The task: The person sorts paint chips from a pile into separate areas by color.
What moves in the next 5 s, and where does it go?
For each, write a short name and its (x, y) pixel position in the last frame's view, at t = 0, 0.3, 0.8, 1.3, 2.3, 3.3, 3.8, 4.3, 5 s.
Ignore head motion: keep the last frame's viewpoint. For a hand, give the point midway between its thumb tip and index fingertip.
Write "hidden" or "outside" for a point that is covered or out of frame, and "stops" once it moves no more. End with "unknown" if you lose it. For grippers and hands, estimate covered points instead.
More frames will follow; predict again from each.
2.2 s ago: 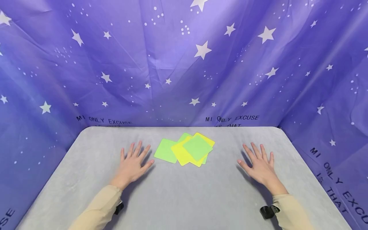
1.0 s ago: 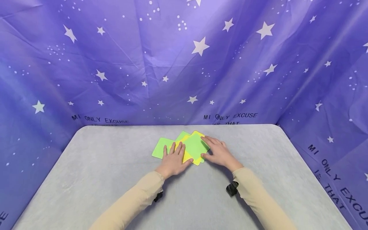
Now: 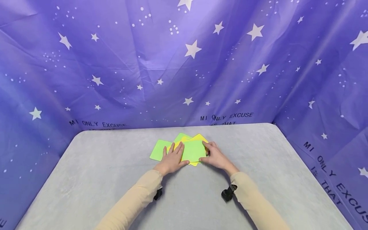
green paint chip: (194, 151) (194, 151) (197, 153) (204, 154) (229, 160) (239, 166) stops
left hand: (189, 153) (189, 152) (186, 148) (196, 153) (220, 161) (233, 168) (232, 168) (227, 167) (204, 151)
right hand: (204, 151) (206, 150) (209, 150) (218, 154) (243, 160) (252, 165) (252, 166) (251, 166) (235, 158)

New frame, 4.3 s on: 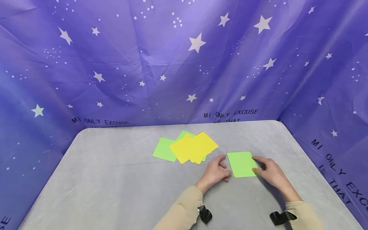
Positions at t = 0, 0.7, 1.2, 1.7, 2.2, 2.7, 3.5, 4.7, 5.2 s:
yellow paint chip: (204, 144) (204, 144) (204, 144) (203, 144) (204, 148) (203, 149) (186, 153) (168, 166) (164, 168)
left hand: (232, 166) (208, 149) (197, 151) (199, 149) (198, 149) (196, 152) (177, 154) (160, 167) (155, 170)
right hand: (256, 165) (240, 156) (223, 147) (213, 143) (215, 146) (214, 148) (198, 153) (181, 164) (177, 167)

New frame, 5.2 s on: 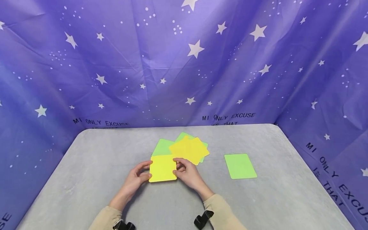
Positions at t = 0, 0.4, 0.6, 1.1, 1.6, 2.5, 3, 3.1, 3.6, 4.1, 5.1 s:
yellow paint chip: (163, 168) (155, 170) (152, 171) (140, 173) (135, 174) stops
left hand: (154, 170) (146, 171) (142, 172) (131, 174) (126, 175) (143, 167) (167, 160) (169, 159) (178, 156) (185, 153) (184, 150)
right hand: (175, 167) (168, 169) (164, 171) (153, 173) (148, 175) (166, 169) (188, 159) (191, 158) (202, 154) (204, 147) (206, 150)

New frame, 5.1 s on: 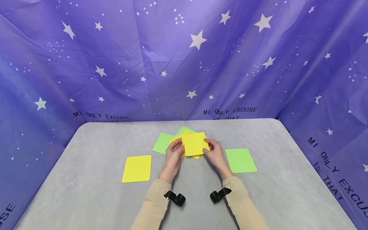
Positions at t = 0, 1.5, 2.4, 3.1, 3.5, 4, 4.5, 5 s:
yellow paint chip: (195, 144) (185, 151) (170, 153) (157, 155) (146, 160) (138, 166) stops
left hand: (185, 144) (175, 149) (160, 152) (147, 154) (137, 160) (129, 165) (133, 166) (151, 158)
right hand: (207, 145) (196, 153) (182, 155) (169, 157) (159, 160) (149, 166) (150, 167) (171, 157)

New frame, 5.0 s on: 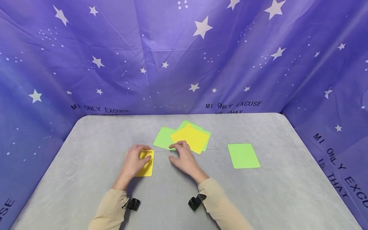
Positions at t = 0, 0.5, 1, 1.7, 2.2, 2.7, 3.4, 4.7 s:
yellow paint chip: (196, 139) (196, 139) (196, 139) (195, 139) (197, 142) (195, 144) (187, 148) (165, 154)
left hand: (152, 154) (173, 154) (187, 150) (191, 148) (187, 147) (184, 148) (177, 149) (155, 154)
right hand: (172, 153) (192, 144) (200, 137) (203, 135) (207, 137) (205, 144) (198, 148) (178, 155)

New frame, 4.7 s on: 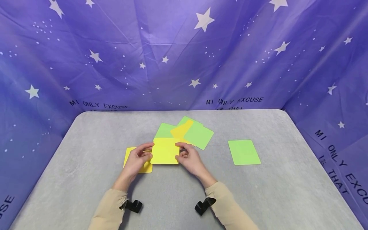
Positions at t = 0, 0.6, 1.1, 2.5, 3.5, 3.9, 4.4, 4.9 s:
yellow paint chip: (166, 151) (155, 154) (149, 156) (139, 160) stops
left hand: (155, 151) (145, 153) (138, 156) (129, 160) (147, 152) (164, 150) (181, 150) (195, 151)
right hand: (178, 152) (168, 155) (162, 156) (151, 161) (171, 151) (186, 144) (201, 140) (209, 134)

